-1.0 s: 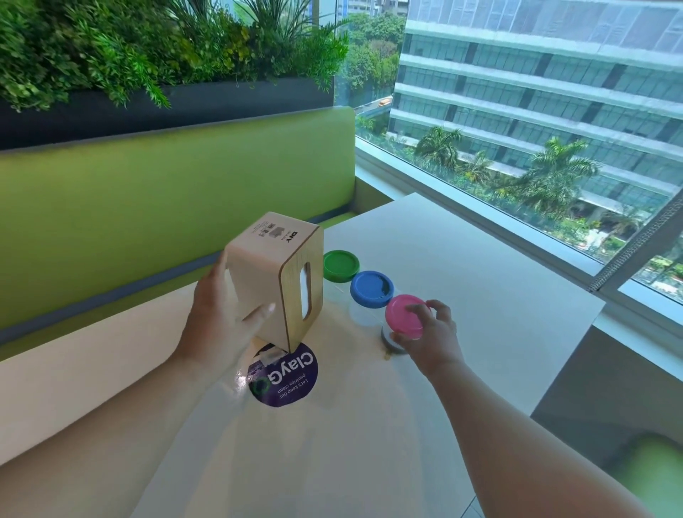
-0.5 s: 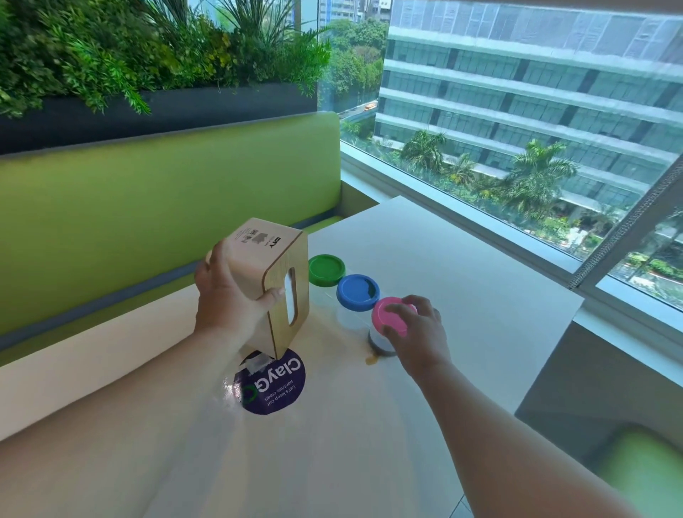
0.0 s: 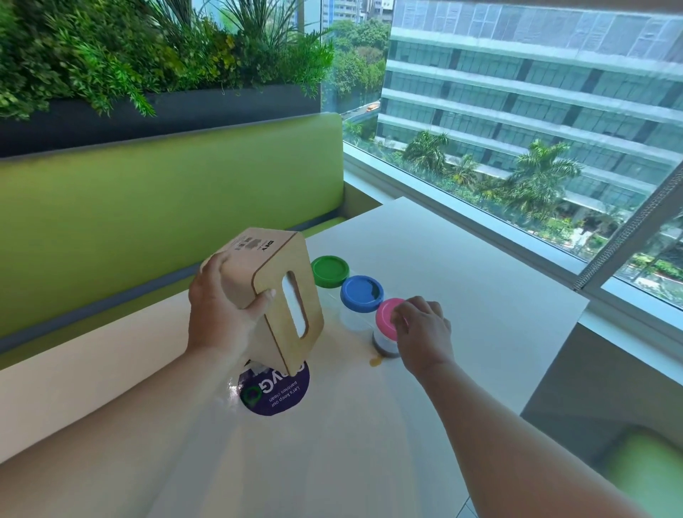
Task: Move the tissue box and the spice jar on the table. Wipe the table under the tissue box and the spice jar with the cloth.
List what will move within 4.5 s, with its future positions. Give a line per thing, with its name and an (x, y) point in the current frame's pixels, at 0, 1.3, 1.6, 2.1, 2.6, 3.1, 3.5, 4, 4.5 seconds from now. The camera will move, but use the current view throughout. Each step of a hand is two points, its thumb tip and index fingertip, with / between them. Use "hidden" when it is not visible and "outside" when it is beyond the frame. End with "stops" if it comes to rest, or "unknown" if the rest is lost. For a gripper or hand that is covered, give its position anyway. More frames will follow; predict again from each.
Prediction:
white tissue box with wooden lid: (272, 299) (279, 332) (281, 336) (278, 334) (272, 342) stops
left hand: (273, 292)/(230, 253) (224, 309)/(224, 316) (227, 312)/(233, 322) (176, 349)/(174, 338) outside outside outside outside outside/(18, 490)
right hand: (400, 315)/(391, 319) (360, 328)/(356, 318) (352, 324)/(350, 310) (306, 319)/(302, 306) (166, 395)/(155, 393) (133, 436)/(120, 436) (121, 456)/(99, 461) (120, 490)/(102, 491) outside

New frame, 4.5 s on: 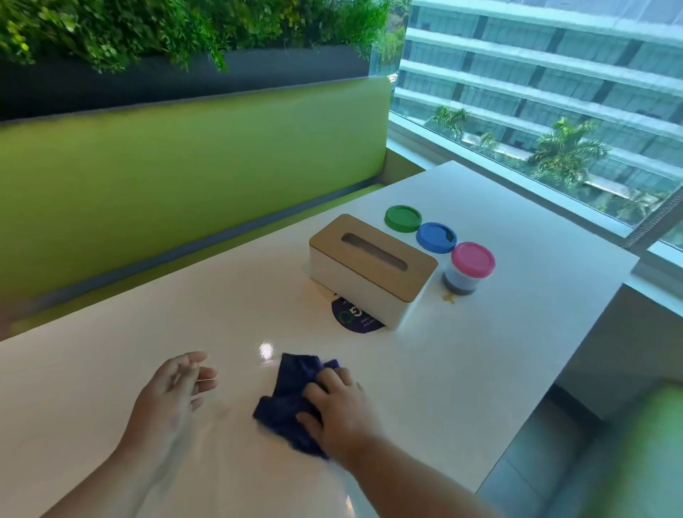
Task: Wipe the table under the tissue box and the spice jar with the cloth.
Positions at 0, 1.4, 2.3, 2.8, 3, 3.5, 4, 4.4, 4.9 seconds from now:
white tissue box with wooden lid: (371, 269) (371, 269) (371, 269) (384, 263) (394, 261) (397, 264) (407, 265) stops
dark blue cloth: (299, 404) (443, 311) (447, 360) (448, 362) (448, 362) (448, 362) (445, 363) (323, 411) outside
left hand: (193, 363)/(210, 356) (273, 358)/(284, 347) (316, 287)/(317, 282) unknown
right hand: (300, 418)/(308, 404) (443, 320)/(446, 286) (432, 341)/(430, 340) (410, 302)/(444, 266) (421, 299)/(456, 261) (434, 294)/(456, 263) (434, 350)/(428, 333) (318, 417)/(318, 364) outside/(69, 490)

